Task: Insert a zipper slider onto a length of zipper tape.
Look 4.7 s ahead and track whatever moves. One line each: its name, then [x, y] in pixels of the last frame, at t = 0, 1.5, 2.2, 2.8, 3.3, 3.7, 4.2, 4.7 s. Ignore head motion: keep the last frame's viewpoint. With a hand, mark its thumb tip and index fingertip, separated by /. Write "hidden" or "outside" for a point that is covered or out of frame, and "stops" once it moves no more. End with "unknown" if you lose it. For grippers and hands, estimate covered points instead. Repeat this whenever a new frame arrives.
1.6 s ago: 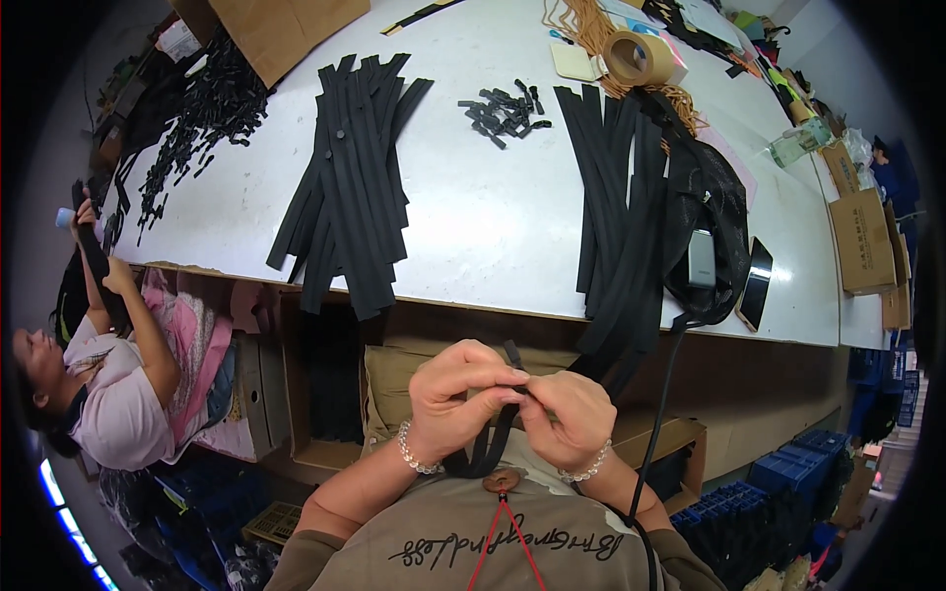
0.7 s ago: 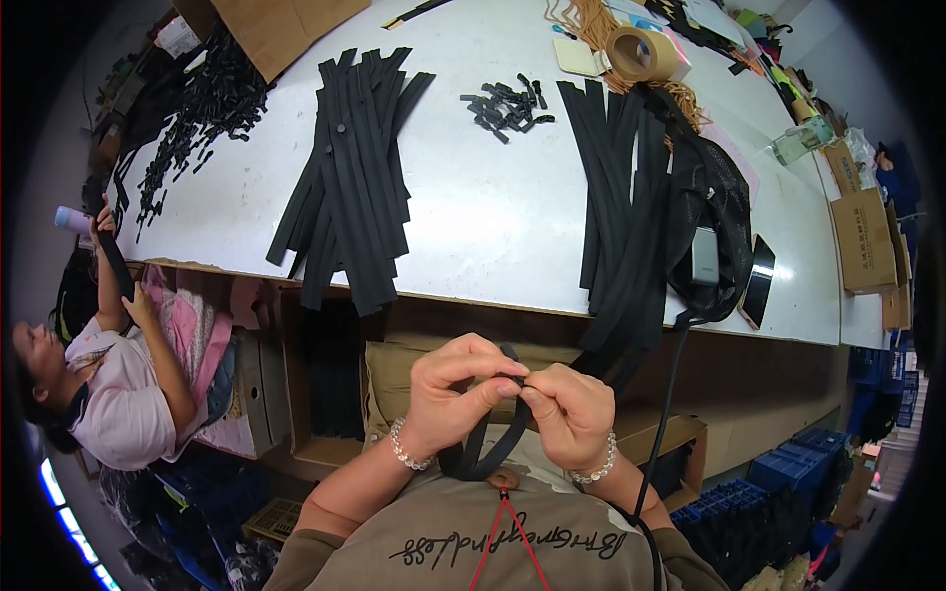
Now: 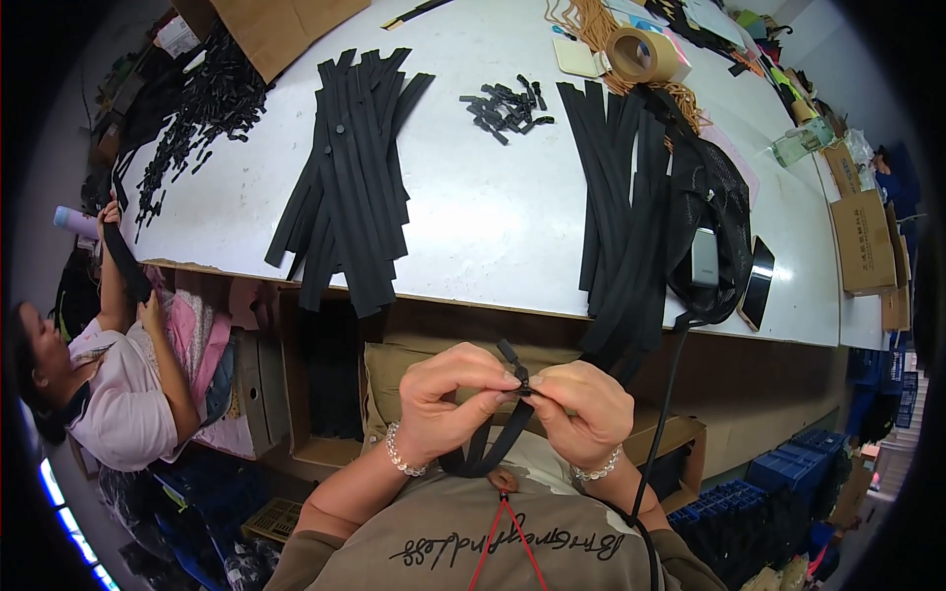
black zipper tape: [492, 452] [488, 407] [485, 404] [493, 419] [493, 420] [491, 425] [492, 426] [486, 418]
black zipper slider with pull tab: [520, 377] [506, 319] [506, 318] [516, 346] [519, 349] [512, 356] [518, 355] [508, 337]
left hand: [506, 391]/[508, 384] [493, 321]/[497, 322] [494, 318]/[496, 320] [505, 360]/[501, 355] [504, 364]/[501, 354] [507, 379]/[499, 365] [507, 373]/[501, 365] [502, 351]/[500, 344]
right hand: [530, 393]/[541, 386] [519, 323]/[512, 328] [521, 322]/[515, 326] [526, 365]/[531, 358] [526, 368]/[532, 360] [518, 376]/[526, 364] [521, 374]/[529, 364] [521, 346]/[522, 343]

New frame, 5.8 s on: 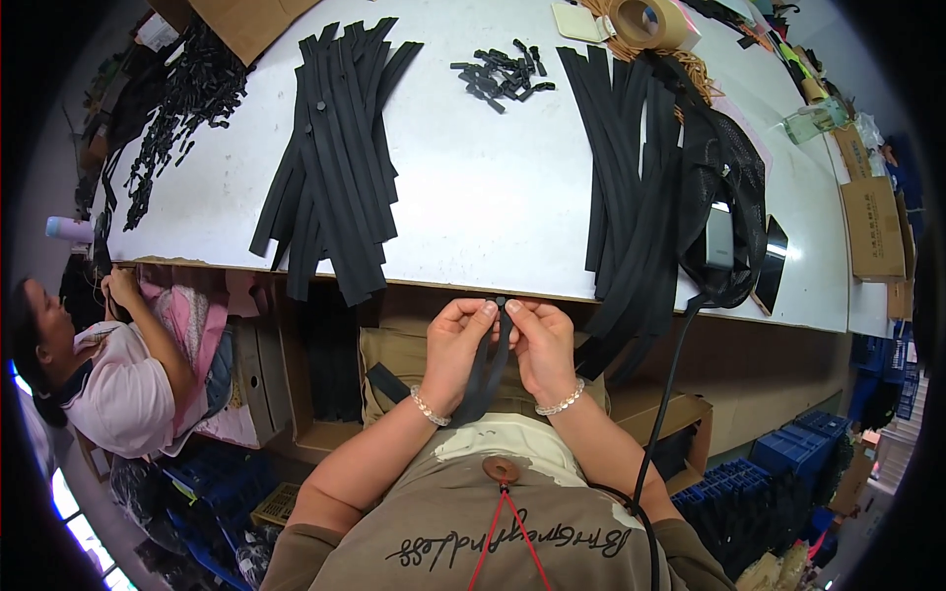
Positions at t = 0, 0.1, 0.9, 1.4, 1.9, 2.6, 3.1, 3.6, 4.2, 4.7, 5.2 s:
black zipper tape: [480, 390] [480, 389] [488, 400] [492, 407] [496, 414] [484, 391] [486, 386] [488, 417] [518, 411] [530, 418] [534, 467]
black zipper slider with pull tab: [501, 301] [500, 301] [504, 310] [511, 316] [515, 319] [508, 301] [507, 302] [512, 332] [529, 329] [507, 339] [485, 348]
left hand: [491, 307]/[492, 311] [490, 308]/[492, 310] [493, 318]/[491, 311] [500, 328]/[496, 320] [505, 333]/[501, 321] [498, 307]/[499, 308] [498, 304]/[499, 307] [500, 352]/[490, 333] [512, 360]/[514, 341] [509, 338]/[499, 336] [492, 339]/[486, 348]
right hand: [513, 304]/[511, 308] [511, 305]/[511, 309] [521, 311]/[515, 309] [523, 323]/[524, 315] [528, 322]/[525, 320] [521, 303]/[516, 311] [519, 303]/[520, 309] [524, 344]/[527, 338] [533, 341]/[542, 328] [498, 347]/[471, 315] [495, 367]/[483, 360]

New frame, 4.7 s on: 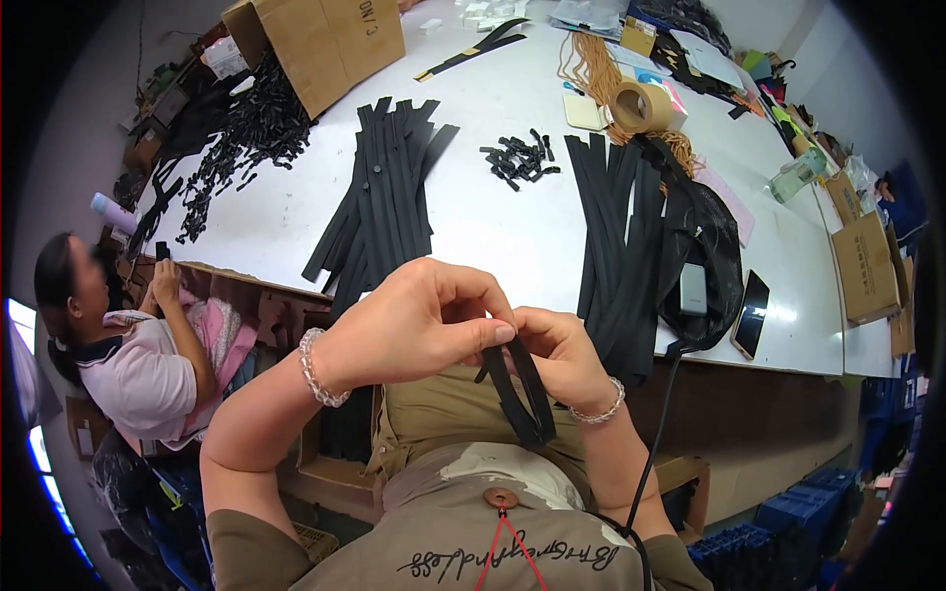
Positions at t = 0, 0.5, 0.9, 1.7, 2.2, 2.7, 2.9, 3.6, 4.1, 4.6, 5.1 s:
black zipper tape: [523, 408] [523, 436] [459, 407] [482, 390] [530, 351] [538, 351] [537, 352] [527, 405] [513, 419] [520, 417] [523, 421]
black zipper slider with pull tab: [508, 343] [492, 349] hidden hidden hidden [536, 372] [535, 371] [538, 355] [532, 368] hidden hidden
left hand: [510, 336]/[503, 337] [498, 327]/[493, 339] [424, 307]/[423, 326] [487, 345]/[491, 317] [515, 397]/[520, 348] [535, 408]/[538, 356] [534, 410]/[539, 356] [525, 431]/[523, 377] [532, 386]/[538, 357] [545, 378]/[551, 355] [554, 381]/[557, 337]
right hand: [502, 357]/[484, 332] [499, 361]/[490, 359] [514, 451]/[497, 452] [496, 434]/[488, 432] [523, 391]/[517, 387] [538, 376]/[533, 377] [539, 374]/[534, 375] [542, 361]/[535, 357] [540, 373]/[538, 362] [547, 367]/[544, 361] [548, 363]/[546, 357]

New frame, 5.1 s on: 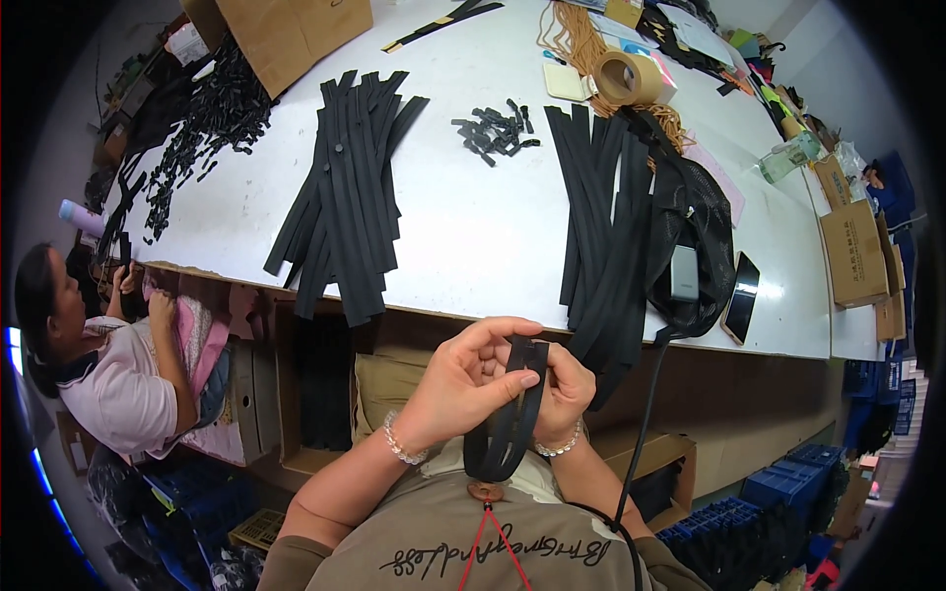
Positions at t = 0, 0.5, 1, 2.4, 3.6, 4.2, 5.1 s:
black zipper tape: [504, 421] [504, 427] [499, 429] [485, 454] [486, 453] [485, 446] [481, 444]
left hand: [537, 379]/[539, 330] [533, 388]/[530, 347] [525, 388]/[525, 351] [493, 401]/[502, 389] [489, 402]/[489, 374] [488, 386]/[493, 372] [476, 388]/[474, 372]
right hand: [529, 356]/[526, 350] [517, 367]/[523, 355] [527, 362]/[521, 355] [511, 398]/[518, 395] [511, 393]/[511, 385] [512, 374]/[510, 374] [502, 387]/[502, 376]

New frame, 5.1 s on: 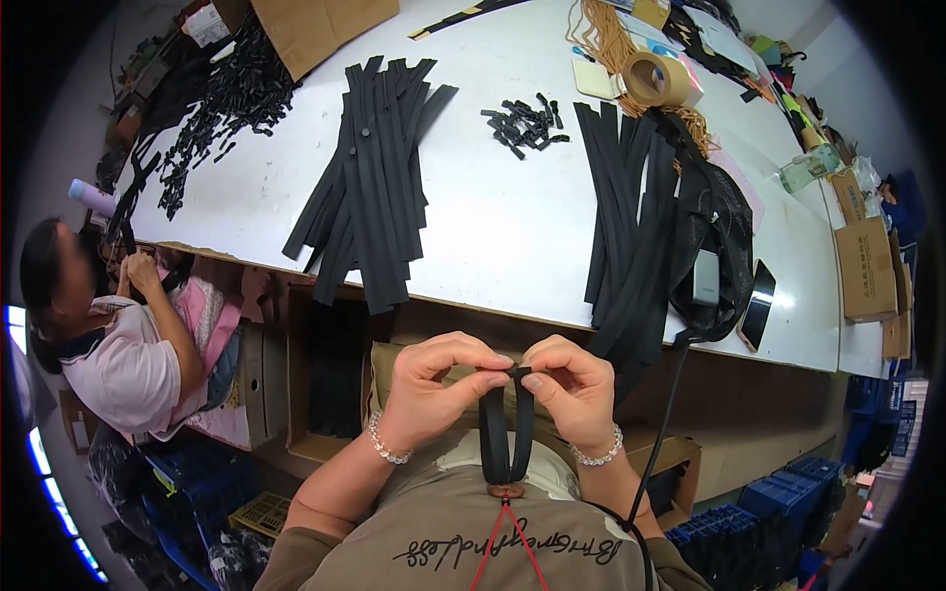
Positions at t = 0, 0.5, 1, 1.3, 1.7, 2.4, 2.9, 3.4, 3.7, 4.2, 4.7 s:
right hand: [527, 383]/[528, 372] [528, 380]/[529, 374] [527, 380]/[529, 371] [525, 381]/[527, 372] [524, 378]/[527, 369] [522, 384]/[530, 374] [520, 385]/[525, 384] [528, 380]/[532, 380] [528, 365]/[524, 364] [529, 363]/[525, 362] [524, 373]/[529, 387]

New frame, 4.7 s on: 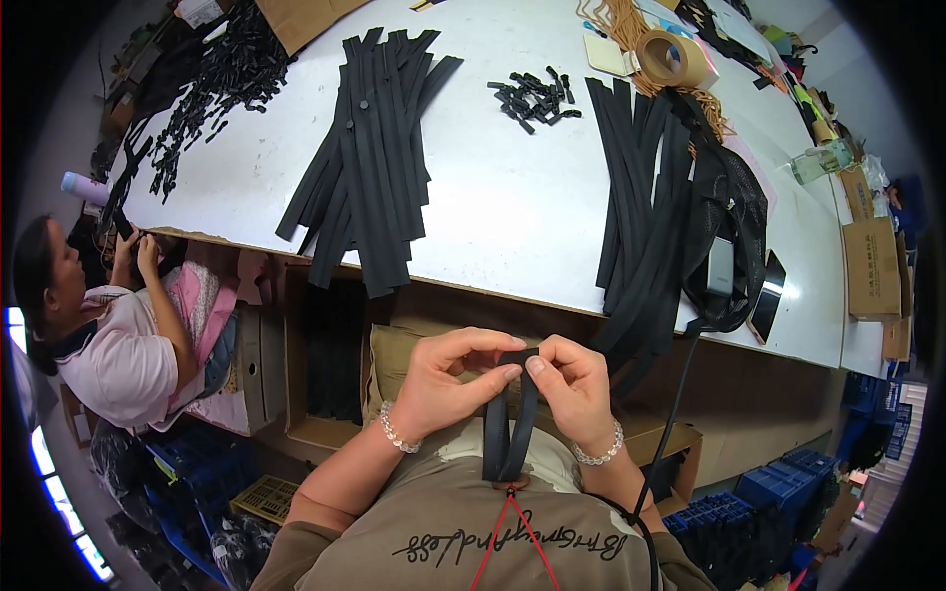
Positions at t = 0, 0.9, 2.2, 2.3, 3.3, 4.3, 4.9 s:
black zipper tape: [506, 434] [501, 433] [512, 432] [511, 433] [502, 454] stops
black zipper slider with pull tab: hidden hidden [530, 350] [522, 349] [512, 388] [506, 375] [514, 377]
left hand: [513, 374]/[518, 344] [502, 373]/[508, 349] [509, 379]/[515, 354] [508, 378]/[513, 352] [502, 396]/[503, 380] [506, 408]/[499, 386] [511, 408]/[504, 388]
right hand: [533, 362]/[537, 376] [515, 371]/[519, 371] [546, 353]/[550, 352] [541, 364]/[549, 362] [517, 401]/[539, 407] [521, 399]/[522, 376] [524, 401]/[526, 387]

